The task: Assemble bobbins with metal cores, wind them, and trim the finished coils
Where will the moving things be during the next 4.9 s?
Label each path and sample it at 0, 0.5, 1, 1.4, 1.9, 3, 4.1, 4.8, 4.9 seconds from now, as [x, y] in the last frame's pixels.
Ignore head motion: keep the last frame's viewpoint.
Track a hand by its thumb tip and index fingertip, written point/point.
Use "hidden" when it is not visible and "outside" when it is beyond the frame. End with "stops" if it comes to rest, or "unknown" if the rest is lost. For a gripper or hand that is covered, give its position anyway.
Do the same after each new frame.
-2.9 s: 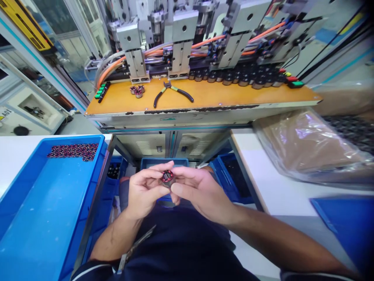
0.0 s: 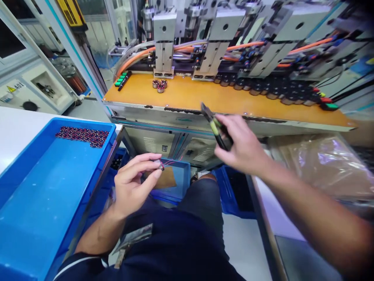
red wire-wound coil: [159, 165] [171, 166] [171, 166] [171, 166] [171, 169] [166, 173] [78, 155] [84, 146] [80, 144]
black and green wire cutters: [215, 126] [196, 194] [195, 193] [195, 192] [200, 195] [195, 198] [201, 89] [199, 91] [198, 90]
left hand: [160, 173]/[163, 166] [170, 175]/[175, 167] [169, 176]/[175, 168] [169, 175]/[174, 168] [169, 182]/[159, 169] [166, 182]/[158, 171] [80, 146]/[82, 146] [89, 145]/[85, 143] [91, 142]/[81, 137]
right hand: [213, 145]/[210, 119] [203, 217]/[189, 181] [200, 215]/[190, 182] [196, 211]/[182, 182] [208, 219]/[196, 182] [199, 219]/[183, 185] [195, 97]/[207, 85] [195, 98]/[201, 92] [196, 97]/[201, 91]

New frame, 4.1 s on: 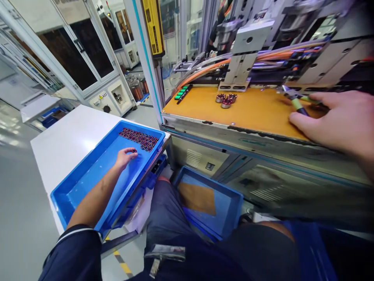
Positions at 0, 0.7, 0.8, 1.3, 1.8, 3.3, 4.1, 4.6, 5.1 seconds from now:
red wire-wound coil: [133, 151] [137, 144] [135, 143] hidden hidden hidden hidden hidden hidden
black and green wire cutters: [298, 101] [294, 105] [292, 104] [291, 99] [291, 99] [305, 106] stops
red wire-wound coil: [226, 103] [226, 103] [226, 103] [226, 103] [201, 104] [245, 215] [253, 227] [254, 235] [255, 247]
left hand: [136, 145]/[137, 145] [140, 144]/[137, 142] [143, 142]/[137, 137] [231, 101]/[220, 83] [207, 106]/[198, 95] [250, 233]/[241, 182] [265, 257]/[277, 228] [262, 255]/[271, 231] [264, 270]/[272, 246]
right hand: [285, 113]/[313, 97] [285, 114]/[299, 106] [286, 113]/[298, 106] [291, 107]/[294, 105] [290, 108]/[293, 106] [262, 228]/[265, 240] [273, 228]/[279, 244] [285, 243]/[294, 258] [257, 224]/[273, 239]

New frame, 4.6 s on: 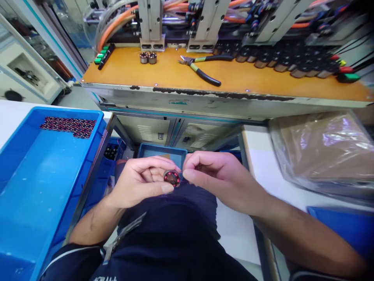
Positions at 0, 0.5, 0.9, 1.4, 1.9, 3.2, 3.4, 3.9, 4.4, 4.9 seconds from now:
red wire-wound coil: [172, 179] [175, 188] [171, 182] [169, 191] [165, 194] [163, 187] [167, 181] [167, 178] [171, 183] [164, 191]
left hand: [174, 192]/[177, 170] [174, 202]/[181, 181] [171, 199]/[175, 176] [169, 209]/[172, 184] [168, 225]/[173, 182] [168, 213]/[171, 180] [168, 212]/[170, 160] [163, 210]/[154, 189] [159, 201]/[168, 182] [140, 185]/[164, 176]
right hand: [182, 175]/[192, 182] [166, 170]/[176, 176] [178, 179]/[183, 184] [182, 188]/[183, 201] [178, 196]/[180, 206] [178, 187]/[174, 190] [180, 182]/[177, 187] [179, 178]/[177, 180] [175, 191]/[178, 192] [170, 189]/[173, 192]

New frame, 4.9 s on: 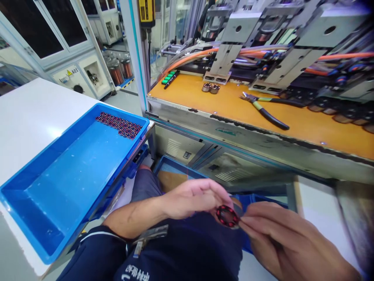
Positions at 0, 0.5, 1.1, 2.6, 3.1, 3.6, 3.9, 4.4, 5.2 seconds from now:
red wire-wound coil: [227, 216] [232, 210] [226, 192] hidden hidden [211, 195] [215, 184] [227, 190] [240, 195]
left hand: [215, 202]/[226, 200] [217, 224]/[204, 196] [223, 225]/[201, 197] unknown
right hand: [247, 218]/[240, 222] [252, 206]/[246, 205] [252, 207]/[244, 201] unknown

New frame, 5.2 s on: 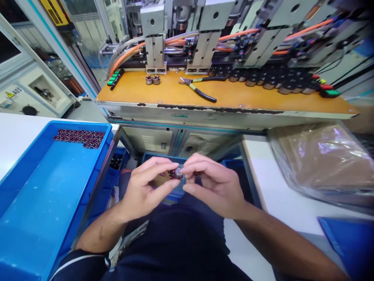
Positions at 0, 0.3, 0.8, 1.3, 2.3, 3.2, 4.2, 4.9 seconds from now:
black and green wire cutters: [196, 85] [196, 85] [196, 85] [196, 85] [206, 121] [182, 189] stops
red wire-wound coil: [175, 173] [176, 174] [172, 172] [163, 176] [139, 160] [153, 164] [157, 164] [157, 167]
left hand: [176, 184]/[180, 167] [179, 184]/[177, 168] [171, 178]/[180, 170] [161, 189]/[172, 184] [142, 170]/[140, 162] [155, 174]/[156, 165] [159, 175]/[161, 165] [158, 178]/[161, 168]
right hand: [182, 183]/[181, 178] [186, 178]/[185, 183] [192, 185]/[198, 176] [185, 187]/[180, 185] [205, 134]/[198, 115] [186, 208]/[170, 176] [187, 206]/[171, 176] [189, 214]/[174, 180]

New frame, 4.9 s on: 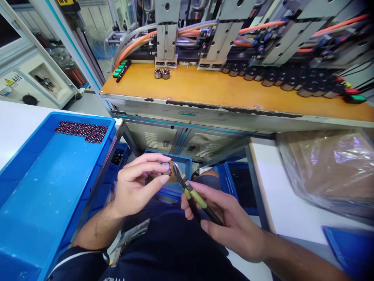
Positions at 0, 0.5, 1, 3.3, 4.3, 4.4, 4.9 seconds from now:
black and green wire cutters: [192, 194] [191, 194] [199, 197] [203, 89] [201, 75] [202, 71] [195, 71]
red wire-wound coil: [167, 169] [166, 169] [165, 170] [77, 150] hidden hidden hidden
red wire-wound coil: [158, 73] [158, 73] [158, 73] [158, 73] [158, 73] [158, 73] [123, 72]
left hand: [167, 180]/[171, 170] [166, 179]/[171, 171] [163, 181]/[148, 168] [77, 145]/[77, 145] [125, 95]/[119, 82] [146, 85]/[141, 69] [138, 76]/[121, 56]
right hand: [200, 221]/[185, 184] [195, 215]/[183, 181] [209, 222]/[197, 186] [204, 94]/[205, 89] [200, 81]/[202, 78] [199, 80]/[203, 75] [189, 80]/[194, 74]

